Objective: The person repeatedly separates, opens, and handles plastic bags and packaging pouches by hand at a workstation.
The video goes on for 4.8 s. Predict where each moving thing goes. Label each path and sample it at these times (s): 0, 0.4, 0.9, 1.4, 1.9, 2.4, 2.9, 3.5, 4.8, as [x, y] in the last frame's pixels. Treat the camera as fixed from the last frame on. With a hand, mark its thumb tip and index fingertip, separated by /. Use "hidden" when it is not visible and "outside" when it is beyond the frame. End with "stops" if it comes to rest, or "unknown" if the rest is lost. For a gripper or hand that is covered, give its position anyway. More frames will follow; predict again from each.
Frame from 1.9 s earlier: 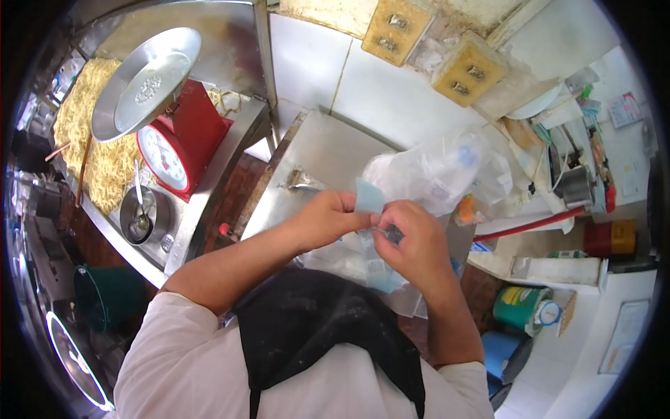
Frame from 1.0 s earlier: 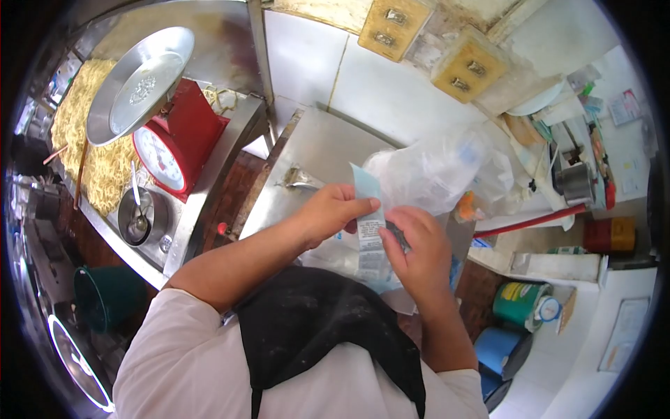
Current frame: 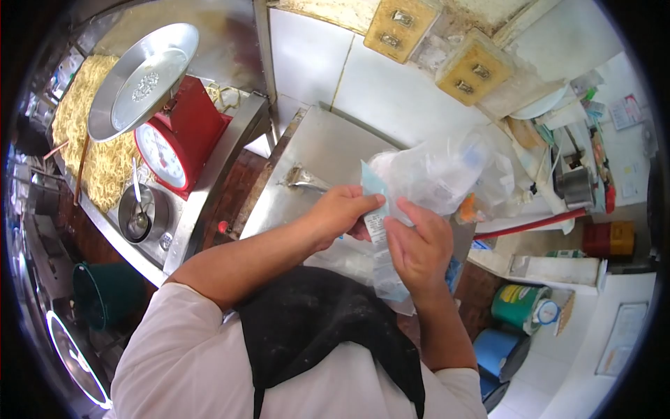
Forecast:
light blue label backing strip: [377, 225] [379, 218] [383, 230] [397, 195] [398, 192] [354, 197] [267, 214] [263, 245] [291, 265]
small white printed sticker: [375, 224] [401, 227] [433, 191] [447, 196] [434, 194] stops
left hand: [383, 197]/[383, 211] [375, 188]/[378, 194] [404, 204]/[401, 159] [432, 194]/[431, 140] [420, 192]/[429, 155] [358, 123]/[355, 131] [214, 143]/[234, 131] [276, 271]/[294, 247] [282, 238]/[295, 228]
right hand: [389, 230]/[393, 223] [398, 237]/[408, 233] [442, 198]/[449, 199] [452, 204]/[479, 192] [440, 200]/[455, 172] [420, 248]/[432, 231] [338, 242]/[341, 233] [322, 253]/[338, 239] [307, 294]/[307, 284]

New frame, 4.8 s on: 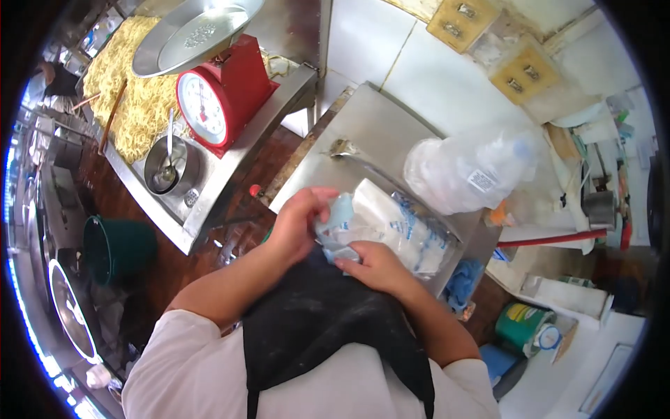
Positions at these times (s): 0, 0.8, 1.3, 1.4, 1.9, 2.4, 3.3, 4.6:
light blue label backing strip: [337, 225] [359, 252] [382, 261] stops
clear plastic bag: hidden hidden hidden hidden [372, 211] [370, 210] [374, 214] [400, 143]
left hand: [324, 203]/[338, 195] [318, 252]/[314, 255] [365, 195]/[361, 186] [367, 202]/[367, 195] [365, 207]/[368, 202] [361, 202]/[361, 197] [372, 217]/[372, 211] [354, 103]/[421, 134]
right hand: [338, 266]/[338, 257] [395, 267]/[397, 262] [387, 209]/[390, 205] [382, 207]/[388, 203] [381, 211]/[382, 213] [380, 213]/[383, 214] [383, 212]/[385, 211] [368, 166]/[408, 106]

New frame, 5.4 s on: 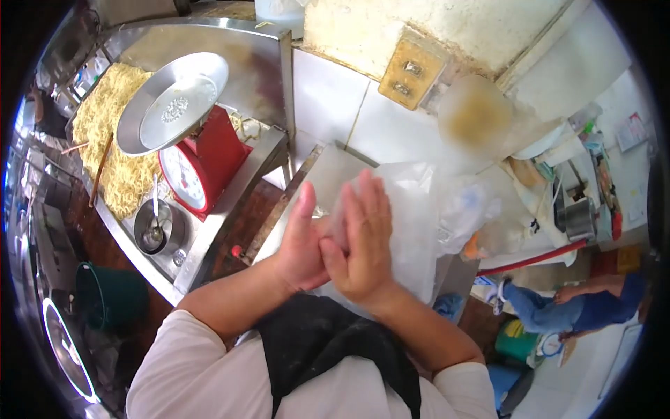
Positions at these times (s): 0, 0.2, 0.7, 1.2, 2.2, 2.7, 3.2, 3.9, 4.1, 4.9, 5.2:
light blue label backing strip: [364, 307] [364, 307] [364, 307] [364, 307] [364, 307] [364, 307] [364, 307] [334, 298] [340, 284] [381, 280] [373, 284]
clear plastic bag: [403, 225] [405, 229] [378, 273] [392, 266] [438, 220] [451, 214] [436, 219] stops
clear plastic bag: hidden hidden hidden [433, 330] [426, 298] [495, 274] [501, 278] [420, 283] [416, 282] [462, 299] [462, 289]
left hand: [296, 183]/[380, 193] [299, 187]/[379, 198] [362, 233]/[372, 230] [402, 226]/[406, 198] [386, 198]/[391, 200] [430, 247]/[429, 193] [336, 249]/[331, 231] [313, 295]/[307, 284] [337, 295]/[346, 266] [381, 296]/[378, 290] [393, 288]/[394, 288]
right hand: [341, 224]/[362, 178] [350, 231]/[374, 185] [404, 257]/[408, 258] [376, 308]/[394, 300] [437, 226]/[439, 217] [485, 233]/[498, 207] [482, 261]/[491, 250] [350, 303]/[354, 293] [354, 298]/[357, 295] [420, 274]/[429, 268] [392, 299]/[401, 283]

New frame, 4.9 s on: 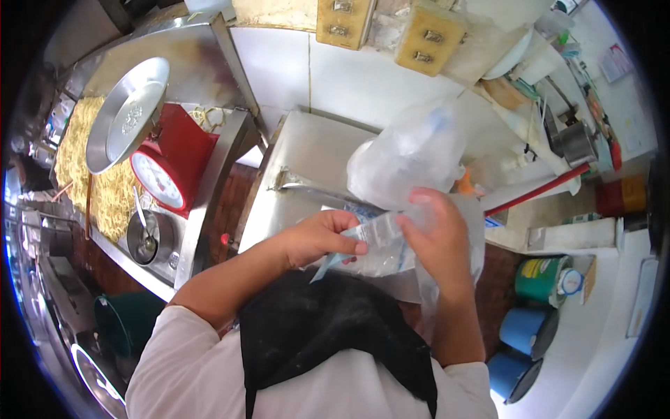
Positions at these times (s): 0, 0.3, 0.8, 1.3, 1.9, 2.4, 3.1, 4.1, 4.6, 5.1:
light blue label backing strip: [366, 236] [358, 242] [364, 233] [364, 231] [373, 238] [385, 204] [397, 198] [341, 272] [338, 278] [390, 259]
small white printed sticker: [366, 235] [369, 233] [374, 231] [374, 230] [404, 231] [438, 166] [431, 163] [425, 165] stops
clear plastic bag: [455, 241] [452, 230] [457, 237] [460, 227] [437, 237] [487, 196] [504, 193] [422, 261] [442, 280] [491, 254]
left hand: [362, 252]/[360, 246] [371, 241]/[374, 240] [370, 242]/[371, 243] [365, 244]/[370, 242] [347, 243]/[354, 237] [367, 197]/[369, 174] [417, 166]/[404, 108] [314, 278]/[316, 268] [288, 283]/[287, 279] [340, 211]/[376, 242]
right hand: [401, 220]/[410, 211] [373, 253]/[379, 233] [380, 249]/[381, 231] [385, 245]/[385, 231] [418, 233]/[419, 233] [431, 189]/[438, 182] [438, 187]/[455, 173] [357, 274]/[357, 262] [375, 289]/[375, 283] [445, 228]/[457, 190]

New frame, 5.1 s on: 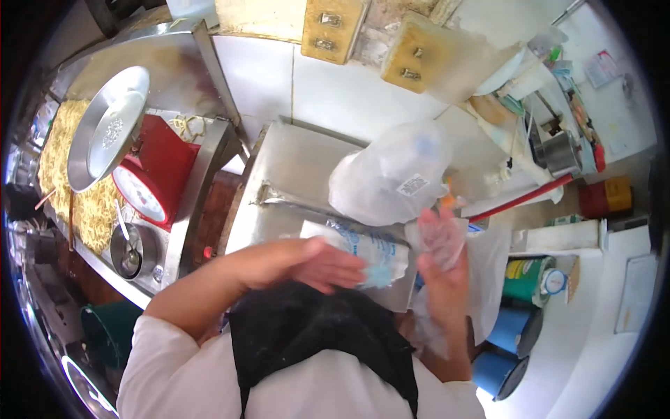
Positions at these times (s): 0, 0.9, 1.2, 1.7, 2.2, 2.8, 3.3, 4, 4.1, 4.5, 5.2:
light blue label backing strip: [375, 275] [375, 275] [375, 275] [375, 275] [375, 275] [375, 275] [375, 275] [375, 275] [375, 275] [338, 282] [334, 270]
clear plastic bag: [473, 272] [419, 278] [459, 271] [548, 286] [406, 172] [410, 158] [396, 170] [386, 177] stops
left hand: [325, 240]/[360, 264] [395, 232]/[397, 240] [393, 225]/[391, 227] [332, 233]/[393, 241] [363, 147]/[373, 151] [355, 175]/[346, 141] [378, 209]/[365, 151] [308, 262]/[303, 259] [307, 257]/[303, 259] [296, 254]/[296, 244] [318, 283]/[328, 281]
right hand: [429, 252]/[441, 211] [451, 236]/[452, 218] [375, 306]/[388, 278] [538, 246]/[513, 228] [415, 180]/[423, 164] [449, 197]/[478, 169] [375, 219]/[386, 193] [390, 254]/[394, 239] [379, 263]/[382, 247] [348, 289]/[346, 280] [357, 270]/[357, 268]

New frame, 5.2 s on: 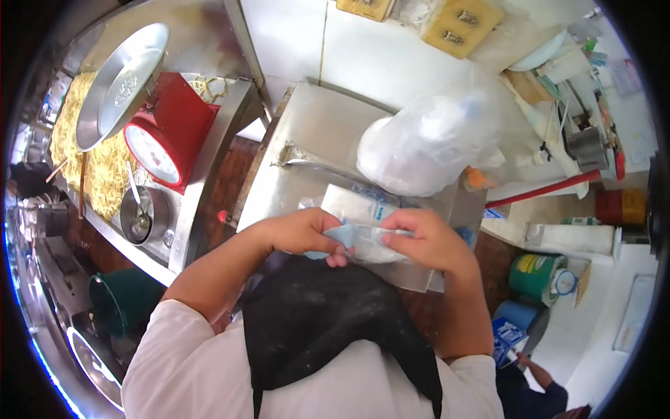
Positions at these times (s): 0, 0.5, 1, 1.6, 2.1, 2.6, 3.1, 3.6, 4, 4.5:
light blue label backing strip: [361, 238] [387, 247] [378, 214] [390, 209] [384, 198] [357, 243] [362, 250] [350, 200] [408, 176] [394, 182]
small white printed sticker: hidden [391, 244] [371, 221] [379, 234] [380, 229] [385, 238] [468, 191] [440, 147] [438, 148] [429, 152]
left hand: [341, 253]/[351, 251] [364, 247]/[381, 241] [362, 222]/[367, 224] [370, 238]/[372, 234] [368, 244]/[371, 236] [339, 243]/[345, 237] [338, 221]/[352, 221] [366, 159]/[371, 119] [426, 151]/[414, 101] [414, 155]/[415, 114]
right hand: [385, 240]/[384, 238] [413, 238]/[411, 245] [383, 243]/[388, 222] [382, 248]/[386, 227] [389, 239]/[389, 229] [399, 244]/[400, 241] [463, 177]/[469, 185] [431, 157]/[437, 162] [434, 173]/[455, 150] [439, 153]/[469, 108]

